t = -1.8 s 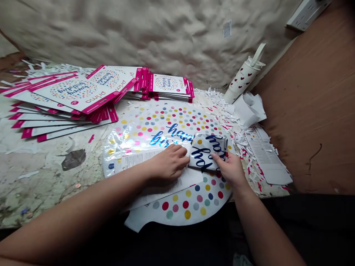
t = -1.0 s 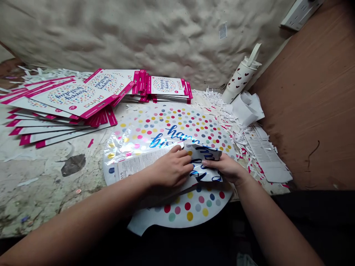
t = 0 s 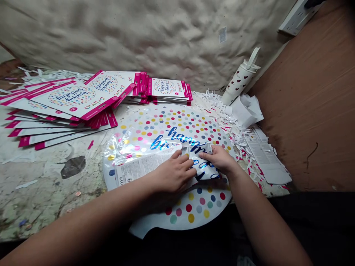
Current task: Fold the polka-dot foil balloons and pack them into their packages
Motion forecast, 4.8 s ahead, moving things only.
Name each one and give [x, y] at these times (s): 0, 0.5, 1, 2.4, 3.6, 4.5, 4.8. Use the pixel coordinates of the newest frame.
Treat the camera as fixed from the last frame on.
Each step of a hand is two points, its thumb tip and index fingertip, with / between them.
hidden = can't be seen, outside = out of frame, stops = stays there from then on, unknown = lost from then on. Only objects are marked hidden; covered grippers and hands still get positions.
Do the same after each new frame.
polka-dot foil balloon: [203, 163] [199, 164] [194, 156] [181, 152] [178, 158] hidden hidden
pink and white balloon package: [154, 176] [155, 177] [154, 190] [183, 149] [183, 146] [186, 189] [188, 192]
left hand: [190, 178]/[190, 177] [189, 180]/[190, 180] [188, 171]/[189, 173] unknown
right hand: [200, 156]/[199, 154] [200, 156]/[201, 155] [201, 159]/[205, 158] [201, 164]/[201, 145] [184, 172]/[184, 155] [179, 172]/[173, 173] [184, 170]/[177, 172]

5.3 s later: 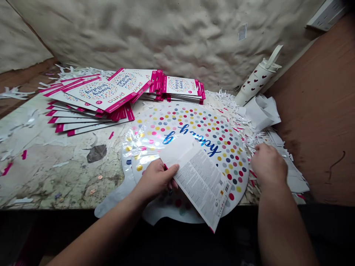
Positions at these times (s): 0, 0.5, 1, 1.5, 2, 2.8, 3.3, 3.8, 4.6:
pink and white balloon package: [199, 180] [186, 156] [179, 155] [177, 154] [180, 152] [188, 144] [124, 76] [102, 91] [102, 91]
left hand: [183, 166]/[181, 175] [165, 173]/[174, 166] [169, 187]/[174, 189] [166, 170]/[171, 168] [171, 167]/[170, 171] [171, 163]/[172, 139] [108, 101]/[117, 86] [165, 190]/[172, 188] [168, 179]/[173, 177]
right hand: [244, 151]/[244, 146] [209, 172]/[196, 164] [197, 184]/[188, 181] [191, 178]/[179, 169] [185, 179]/[180, 170] [237, 171]/[243, 156] [223, 141]/[226, 126] [209, 210]/[192, 198] [188, 185]/[183, 189]

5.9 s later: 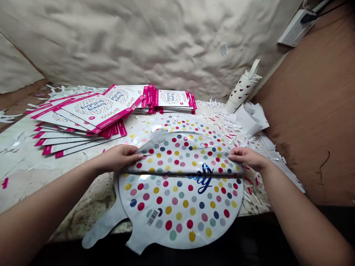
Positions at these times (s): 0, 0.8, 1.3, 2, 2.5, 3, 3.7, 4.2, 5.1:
polka-dot foil balloon: [186, 151] [179, 145] [178, 145] [154, 139] [199, 115] [174, 171] [175, 174] stops
left hand: [146, 156]/[137, 161] [161, 178]/[160, 158] [194, 180]/[184, 156] [126, 168]/[132, 164] [149, 183]/[146, 157] [117, 148]/[119, 150] [144, 133]/[143, 125] [187, 161]/[189, 146] [178, 205]/[193, 202]
right hand: [227, 154]/[231, 157] [212, 164]/[215, 152] [221, 143]/[233, 129] [151, 169]/[144, 158] [212, 117]/[209, 112] [196, 190]/[184, 186] [198, 193]/[187, 190] [200, 194]/[188, 192] [203, 181]/[191, 177]

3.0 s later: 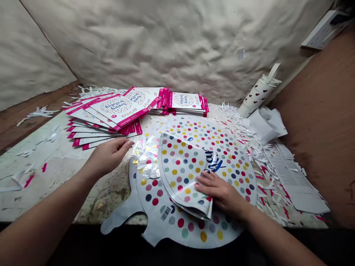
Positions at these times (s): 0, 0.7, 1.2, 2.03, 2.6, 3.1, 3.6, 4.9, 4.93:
polka-dot foil balloon: [186, 171] [186, 175] [189, 175] [189, 175] [194, 160] [188, 173] [184, 169] [180, 162] [181, 162]
left hand: [135, 145]/[136, 147] [159, 133]/[158, 125] [199, 163]/[200, 148] [192, 205]/[206, 203] unknown
right hand: [207, 193]/[195, 187] [209, 196]/[197, 192] [210, 197]/[198, 194] [214, 184]/[202, 179] [219, 175]/[208, 169] [209, 193]/[196, 188] [214, 161]/[209, 152] [212, 169]/[208, 175] [211, 165]/[208, 171]

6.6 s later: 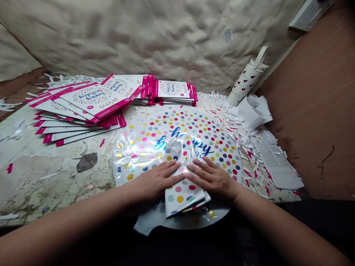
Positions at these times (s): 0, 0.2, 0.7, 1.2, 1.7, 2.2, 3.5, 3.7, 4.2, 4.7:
polka-dot foil balloon: [184, 177] [184, 169] [177, 155] [189, 166] [204, 181] [202, 186] [218, 156] [215, 164] [210, 159] hidden
pink and white balloon package: [279, 165] [279, 165] [279, 165] [279, 165] [276, 156] [290, 143] [170, 182] [171, 181] [173, 184] [209, 142]
left hand: [168, 185]/[185, 178] [168, 178]/[174, 178] [173, 154]/[165, 159] unknown
right hand: [200, 182]/[187, 178] [198, 177]/[190, 177] [174, 159]/[173, 146] [232, 145]/[241, 133] [268, 169]/[272, 162] [316, 152]/[309, 145] [223, 160]/[222, 158] [219, 166]/[218, 167] [212, 155]/[215, 153] [216, 157]/[213, 140]

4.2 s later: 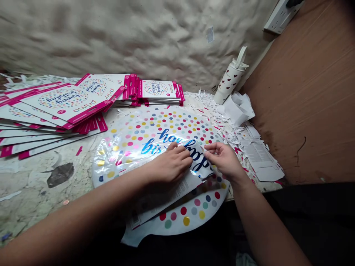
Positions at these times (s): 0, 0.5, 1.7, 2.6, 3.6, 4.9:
pink and white balloon package: [161, 188] [192, 144] [181, 185] [183, 176] [159, 165] [150, 155]
left hand: [187, 169]/[186, 168] [177, 152]/[181, 144] [171, 176]/[168, 188] [172, 174]/[172, 189] [153, 203]/[160, 198] [147, 175]/[152, 185]
right hand: [200, 155]/[202, 152] [200, 157]/[198, 141] [181, 169]/[176, 172] [181, 162]/[189, 143] [179, 194]/[174, 192] [159, 187]/[149, 174]

